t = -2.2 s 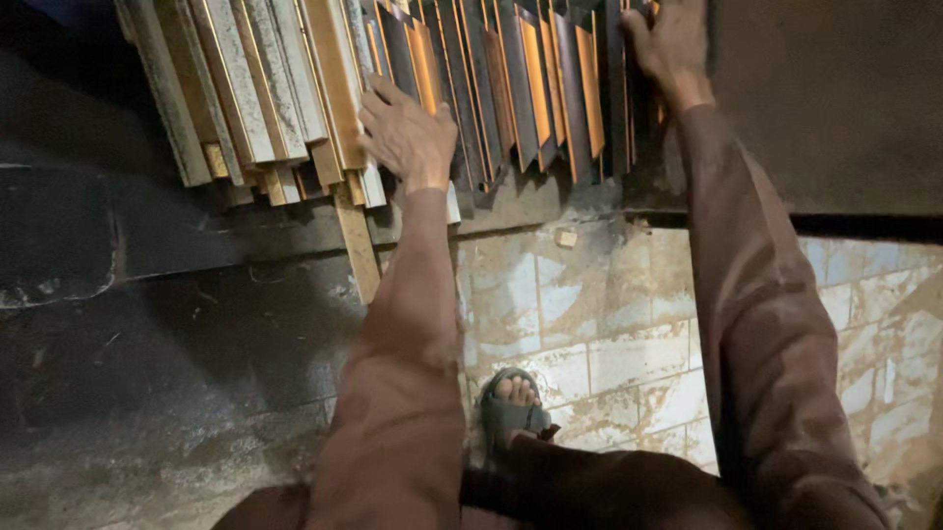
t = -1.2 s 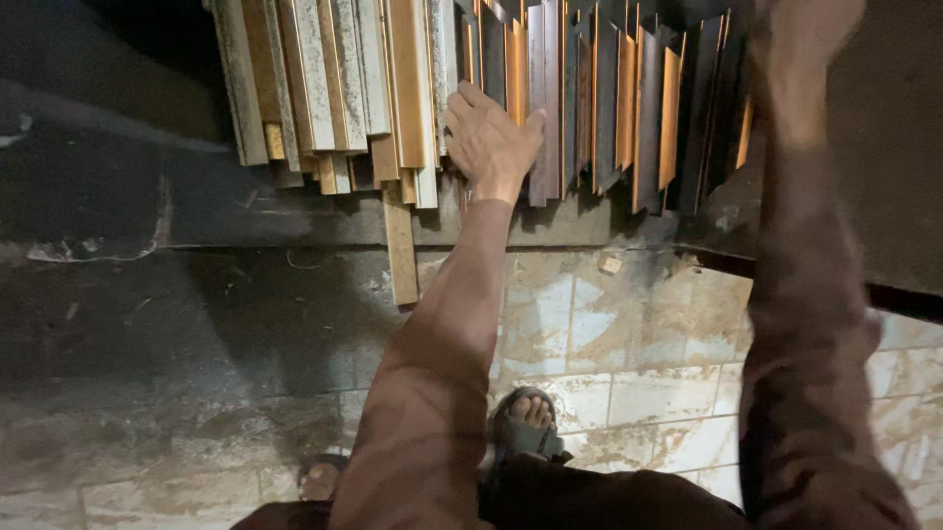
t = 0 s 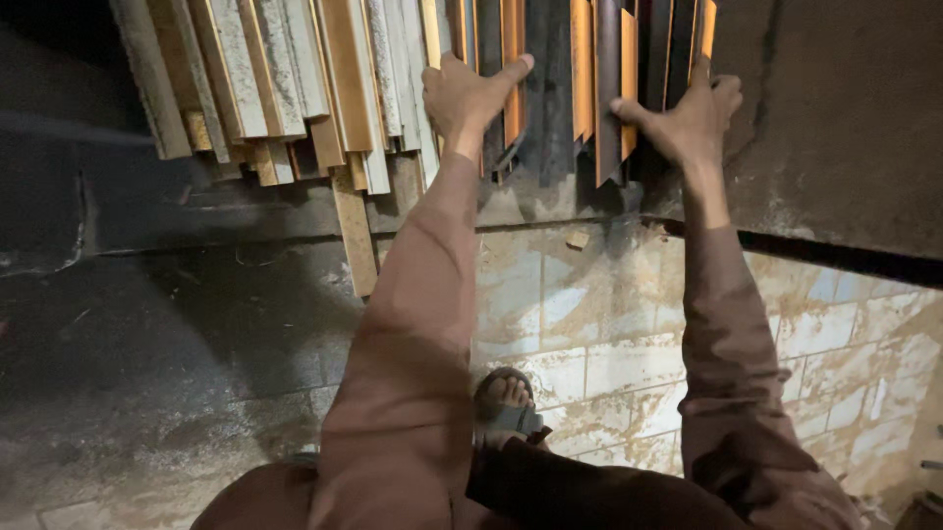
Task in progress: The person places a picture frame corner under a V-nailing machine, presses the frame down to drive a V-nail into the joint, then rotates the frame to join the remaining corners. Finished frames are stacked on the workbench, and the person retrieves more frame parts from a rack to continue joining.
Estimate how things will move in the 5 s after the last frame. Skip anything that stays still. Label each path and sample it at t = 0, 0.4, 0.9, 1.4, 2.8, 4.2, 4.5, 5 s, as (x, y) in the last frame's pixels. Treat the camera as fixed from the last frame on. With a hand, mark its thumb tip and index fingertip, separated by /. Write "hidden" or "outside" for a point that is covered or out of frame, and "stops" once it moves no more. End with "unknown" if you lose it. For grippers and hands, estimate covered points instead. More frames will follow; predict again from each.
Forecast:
bundle of dark and orange frame pieces: (575, 81) (566, 94) (558, 98) (555, 115) (526, 148) (525, 198) (534, 243) (471, 484)
left hand: (529, 65)/(459, 66) (526, 69)/(457, 67) (511, 95)/(450, 46) (528, 82)/(459, 46) (458, 148)/(477, 144) (484, 216)/(473, 176) (471, 286)/(463, 222) outside/(274, 508)
right hand: (618, 108)/(706, 55) (598, 105)/(648, 54) (611, 81)/(640, 44) (625, 77)/(611, 53) (621, 106)/(570, 106) (614, 186)/(563, 184) (651, 224)/(588, 207) (655, 291)/(550, 262)

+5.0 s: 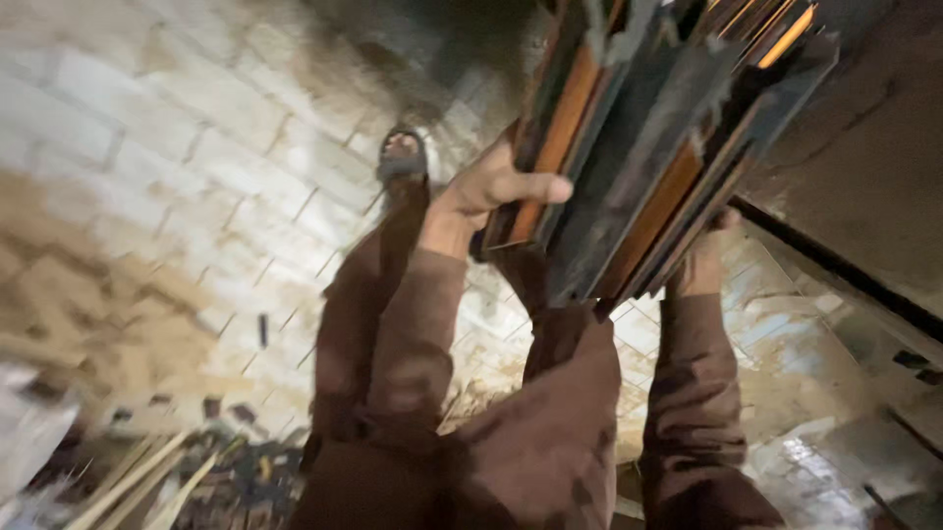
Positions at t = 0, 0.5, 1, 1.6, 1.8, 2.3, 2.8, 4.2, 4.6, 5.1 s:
bundle of dark and orange frame pieces: (648, 155) outside outside outside outside outside outside outside stops
left hand: (559, 190)/(561, 102) outside outside outside outside outside outside outside outside outside
right hand: (716, 183)/(669, 141) outside/(493, 452) outside outside outside outside outside outside outside outside

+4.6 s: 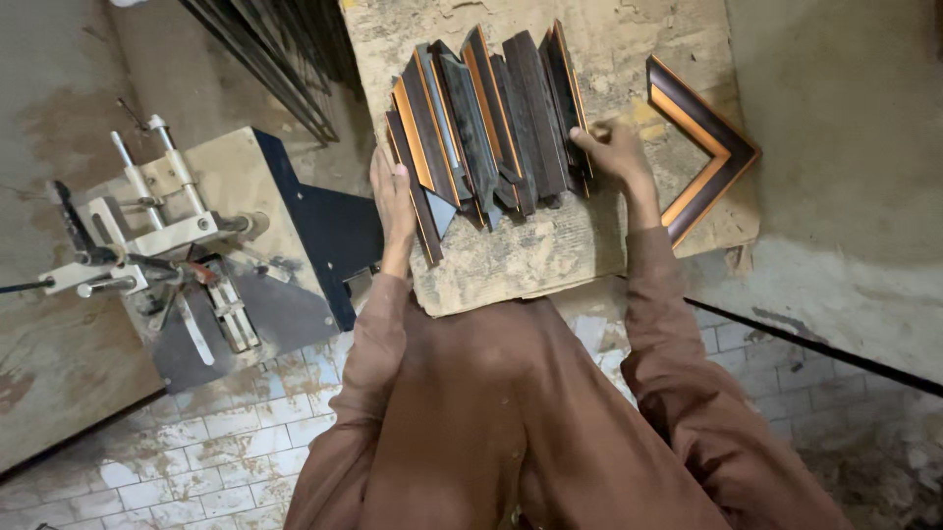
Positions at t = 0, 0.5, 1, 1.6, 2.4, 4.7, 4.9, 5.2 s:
mitred dark and orange frame piece: (563, 100) (571, 99) (598, 106) (458, 293) (196, 381) hidden (169, 350) (172, 345)
mitred dark and orange frame piece: hidden (588, 92) (629, 81) (514, 294) (313, 295) (276, 297) (279, 292) (284, 288)
left hand: (399, 155)/(377, 132) (397, 177)/(380, 149) (482, 207)/(443, 148) (416, 308)/(414, 273) (238, 388)/(217, 369) unknown
right hand: (565, 126)/(593, 118) (571, 124)/(598, 116) (606, 153)/(621, 132) (519, 267)/(498, 278) (345, 326)/(328, 301) (259, 302)/(272, 274) (263, 300)/(278, 270) (275, 300)/(286, 270)

